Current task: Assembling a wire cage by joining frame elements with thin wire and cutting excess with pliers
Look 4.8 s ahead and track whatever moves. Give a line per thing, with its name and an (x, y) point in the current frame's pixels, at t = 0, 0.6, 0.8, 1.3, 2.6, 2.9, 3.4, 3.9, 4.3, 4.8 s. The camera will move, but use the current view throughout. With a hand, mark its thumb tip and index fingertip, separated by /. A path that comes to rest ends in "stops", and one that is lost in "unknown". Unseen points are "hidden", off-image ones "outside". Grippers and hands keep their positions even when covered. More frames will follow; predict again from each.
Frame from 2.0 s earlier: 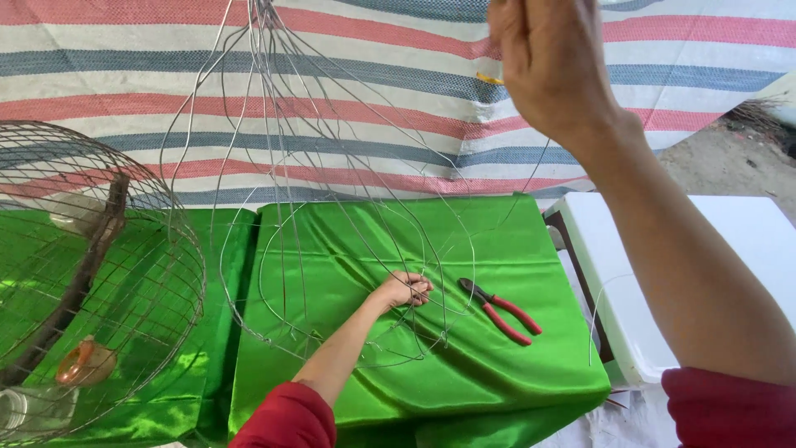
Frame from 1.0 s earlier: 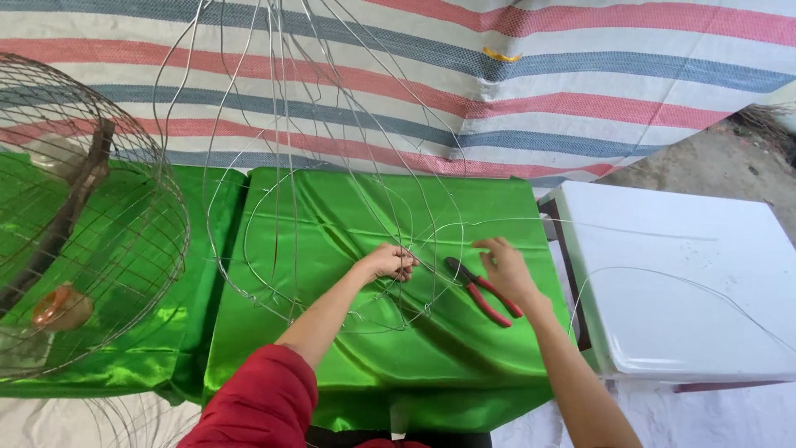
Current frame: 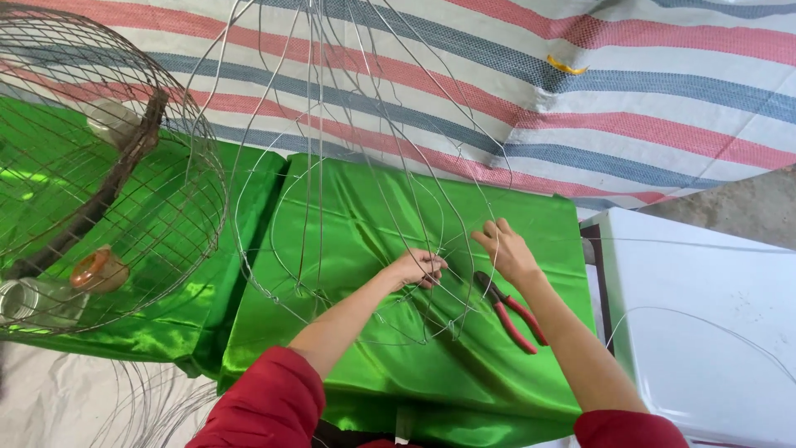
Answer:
unfinished wire cage frame: (361, 180) (364, 182) (372, 182) (371, 184) (373, 180) (374, 179) (376, 177) (379, 176) (383, 178) (374, 178)
long thin binding wire: (597, 239) (590, 273) (606, 298) (608, 309) (616, 323) (624, 339) (636, 320) (639, 297) (638, 288) (606, 309)
left hand: (440, 262)/(445, 263) (420, 270)/(430, 265) (422, 276)/(431, 272) (429, 283)/(433, 276) (434, 274)/(434, 265) (433, 274)/(435, 261) (433, 272)/(439, 267) (433, 275)/(439, 269) (433, 275)/(438, 271) (432, 277)/(434, 266)
right hand: (489, 239)/(474, 239) (498, 290)/(500, 301) (489, 305)/(487, 309) (494, 317)/(488, 321) (499, 319)/(496, 320) (498, 328)/(490, 324) (509, 313)/(493, 322) (523, 293)/(504, 286) (523, 287)/(505, 280) (510, 316)/(498, 316)

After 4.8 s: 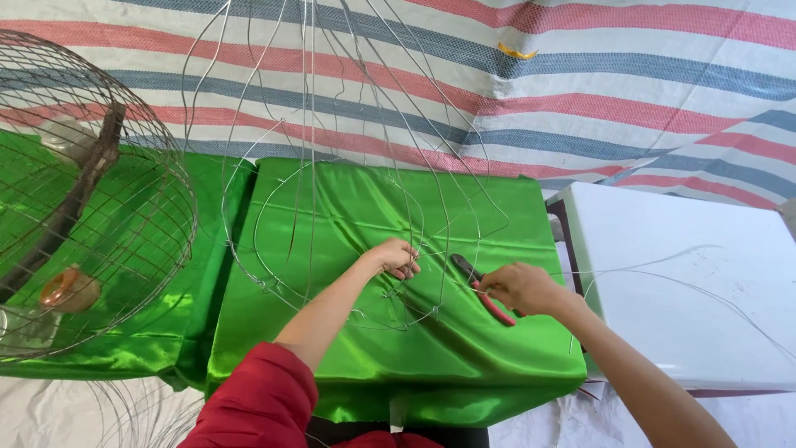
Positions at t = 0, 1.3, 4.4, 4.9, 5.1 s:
unfinished wire cage frame: (348, 174) (352, 172) (381, 164) (367, 164) (364, 169)
long thin binding wire: (578, 274) (579, 286) (556, 285) (550, 285) (549, 284)
left hand: (415, 265)/(415, 255) (408, 277)/(410, 265) (413, 356)/(405, 364) (375, 300)/(386, 299) (389, 261)/(390, 271)
right hand: (490, 291)/(479, 292) (468, 298)/(468, 304) (491, 316)/(491, 326) (464, 309)/(466, 300) (453, 306)/(457, 297)

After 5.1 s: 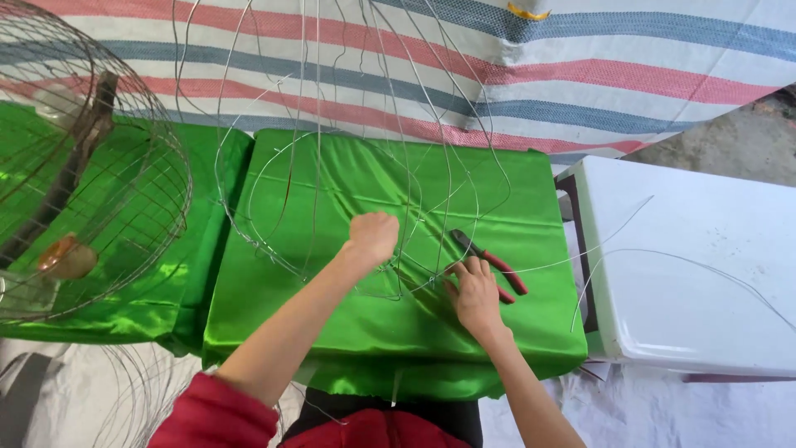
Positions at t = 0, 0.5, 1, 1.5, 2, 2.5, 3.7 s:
long thin binding wire: (547, 265) (542, 270) (548, 269) (544, 270) (542, 282) (538, 281) (537, 248)
left hand: (382, 240)/(383, 250) (378, 246)/(379, 247) (386, 252)/(388, 252) (390, 254)/(392, 255) (391, 254)/(394, 257) (398, 254)/(394, 257) (397, 250)/(396, 254)
right hand: (447, 286)/(452, 277) (450, 285)/(454, 274) (466, 282)/(466, 282) (462, 287)/(463, 284) (426, 272)/(432, 260) (406, 261)/(407, 256) (407, 253)/(409, 255)

